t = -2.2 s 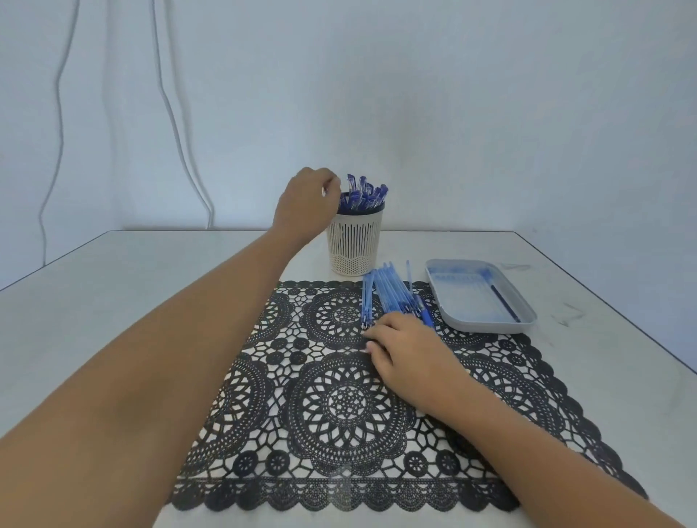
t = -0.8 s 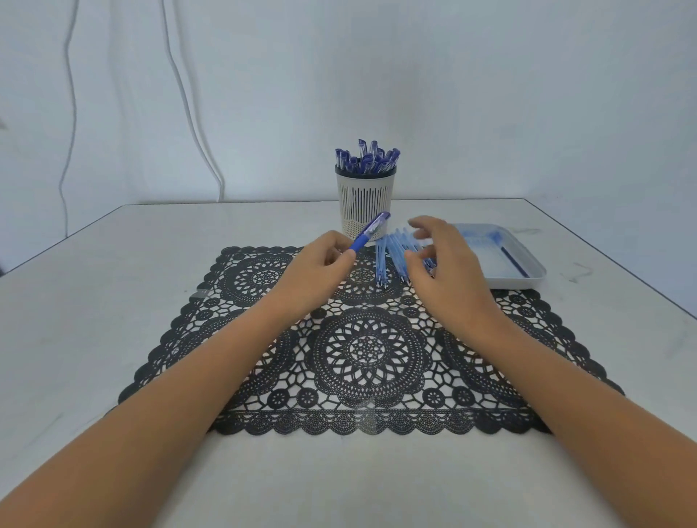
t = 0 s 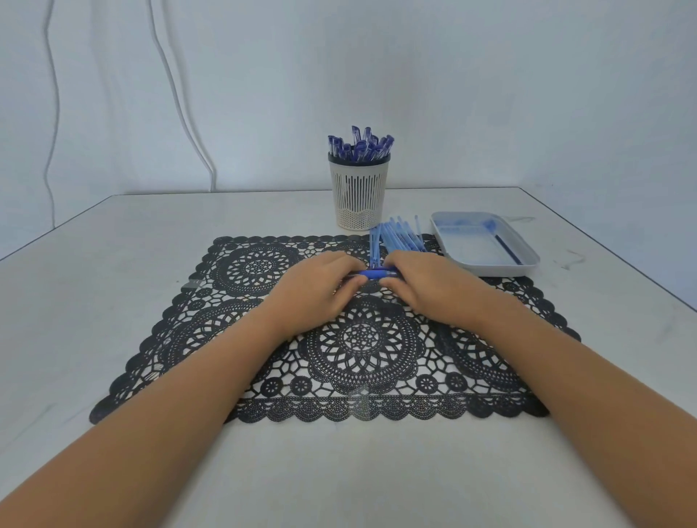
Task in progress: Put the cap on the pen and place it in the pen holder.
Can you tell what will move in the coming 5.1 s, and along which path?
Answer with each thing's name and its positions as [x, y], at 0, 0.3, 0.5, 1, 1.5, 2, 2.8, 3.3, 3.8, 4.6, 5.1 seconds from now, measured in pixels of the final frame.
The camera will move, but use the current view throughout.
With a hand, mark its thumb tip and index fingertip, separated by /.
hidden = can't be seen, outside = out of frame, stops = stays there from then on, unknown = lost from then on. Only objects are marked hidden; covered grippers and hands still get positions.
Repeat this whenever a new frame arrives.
blue pen barrel: [360, 274] [358, 276] [357, 276] [360, 277] [361, 279] [348, 264] [358, 271] [362, 264] [356, 270] [366, 256] [352, 264]
clear and blue pen cap: [392, 273] [387, 276] [387, 275] [389, 277] [388, 279] [408, 273] [403, 292] stops
left hand: [365, 276]/[364, 272] [362, 278]/[362, 272] [364, 280]/[362, 275] [367, 277]/[365, 277] [364, 275]/[362, 280] [352, 263]/[352, 259] [363, 267]/[367, 265] [363, 266]/[357, 262] [360, 258]/[363, 285] [368, 259]/[359, 257] [359, 252]/[368, 278]
right hand: [375, 277]/[379, 272] [379, 278]/[373, 269] [372, 279]/[377, 281] [370, 281]/[386, 289] [374, 283]/[385, 287] [400, 276]/[393, 270] [385, 252]/[389, 272] [384, 238]/[397, 279] [382, 242]/[391, 276] [391, 234]/[405, 261] [377, 234]/[387, 263]

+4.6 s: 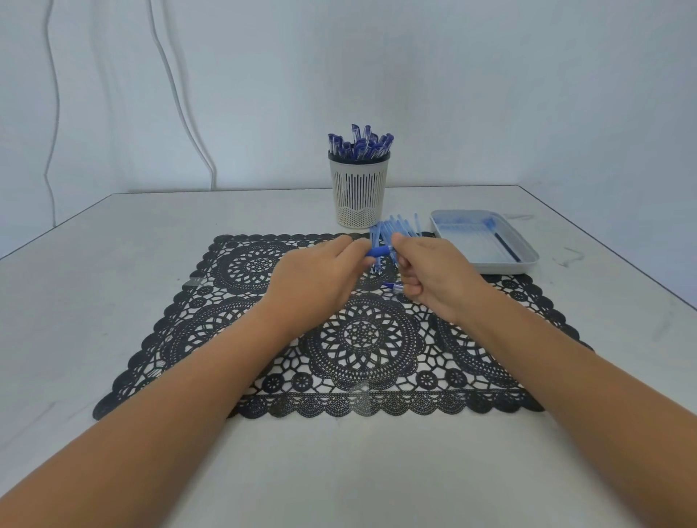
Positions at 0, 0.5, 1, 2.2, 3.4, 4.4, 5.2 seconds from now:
blue pen barrel: [366, 254] [352, 261] [355, 263] [344, 260] stops
small silver pen tip cone: hidden hidden [385, 251] [398, 260] [385, 296] stops
pale blue empty pen refill: hidden hidden hidden [375, 248] [408, 237] [475, 231] hidden
dark blue full pen refill: [505, 246] [505, 246] [505, 246] [505, 246] hidden hidden [490, 241]
left hand: [369, 257]/[359, 255] [359, 250]/[368, 275] [360, 259]/[363, 259] [350, 256]/[354, 254] [349, 257]/[351, 254] [345, 252]/[345, 253] [347, 254]/[346, 252]
right hand: [391, 232]/[405, 259] [378, 232]/[387, 261] [384, 246]/[384, 247] [393, 256]/[392, 254] [449, 214]/[439, 220] [484, 225]/[482, 228] [513, 248]/[508, 248]

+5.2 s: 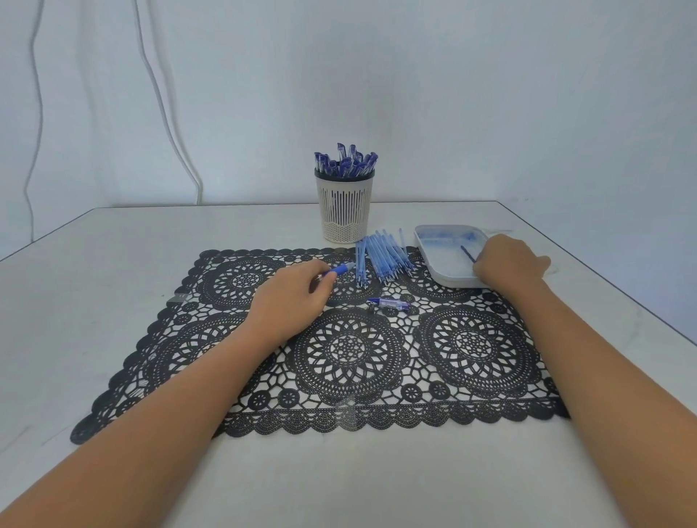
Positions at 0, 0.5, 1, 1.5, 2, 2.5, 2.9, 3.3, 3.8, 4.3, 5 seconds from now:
blue pen barrel: [328, 273] [329, 270] [324, 267] [335, 277] [344, 287] [341, 281] [331, 274] [334, 274] [344, 281] stops
small silver pen tip cone: [370, 310] [370, 310] [370, 310] [370, 310] [371, 309] [371, 308] [371, 308] [378, 260] [373, 274] [374, 273] [371, 279]
dark blue full pen refill: [470, 256] [384, 254] [383, 256] [394, 267] [371, 280] [365, 273] [354, 264] [359, 265] hidden hidden hidden
left hand: [333, 269]/[332, 267] [333, 268]/[344, 248] [326, 264]/[337, 246] [337, 276]/[352, 260] [348, 285]/[361, 271] [343, 279]/[355, 265] [336, 273]/[347, 256] [337, 274]/[349, 258] [346, 281]/[358, 266] [350, 280]/[361, 265] [351, 282]/[354, 276]
right hand: [493, 262]/[488, 263] [418, 254]/[403, 252] [418, 256]/[404, 256] [430, 262]/[415, 265] [382, 272]/[371, 266] [373, 266]/[358, 256] [366, 311]/[365, 307] [380, 259]/[377, 255] [372, 256]/[373, 285] [365, 271]/[371, 280] [367, 273]/[372, 283]

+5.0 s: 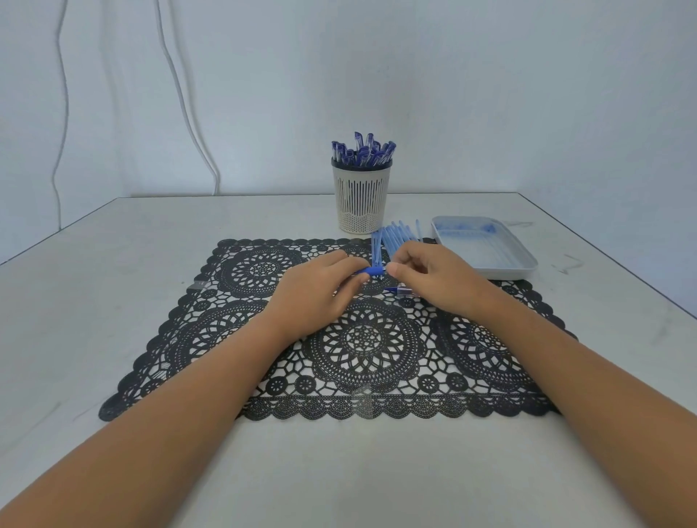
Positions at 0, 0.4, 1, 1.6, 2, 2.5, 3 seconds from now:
blue pen barrel: [360, 272] [355, 264] [355, 269] [359, 273] [353, 272] [322, 116] [350, 109]
clear and blue pen cap: [403, 291] [403, 291] [415, 259] [394, 264] [393, 265] [321, 58] [349, 74]
left hand: [368, 272]/[370, 266] [362, 264]/[362, 256] [360, 270]/[365, 260] [365, 268]/[366, 275] [361, 275]/[361, 265] [323, 90]/[318, 90] [345, 100]/[344, 54]
right hand: [384, 263]/[388, 273] [395, 267]/[401, 272] [403, 256]/[395, 258] [379, 259]/[372, 267] [386, 263]/[381, 263] [396, 274]/[394, 253] [396, 273]/[391, 249]

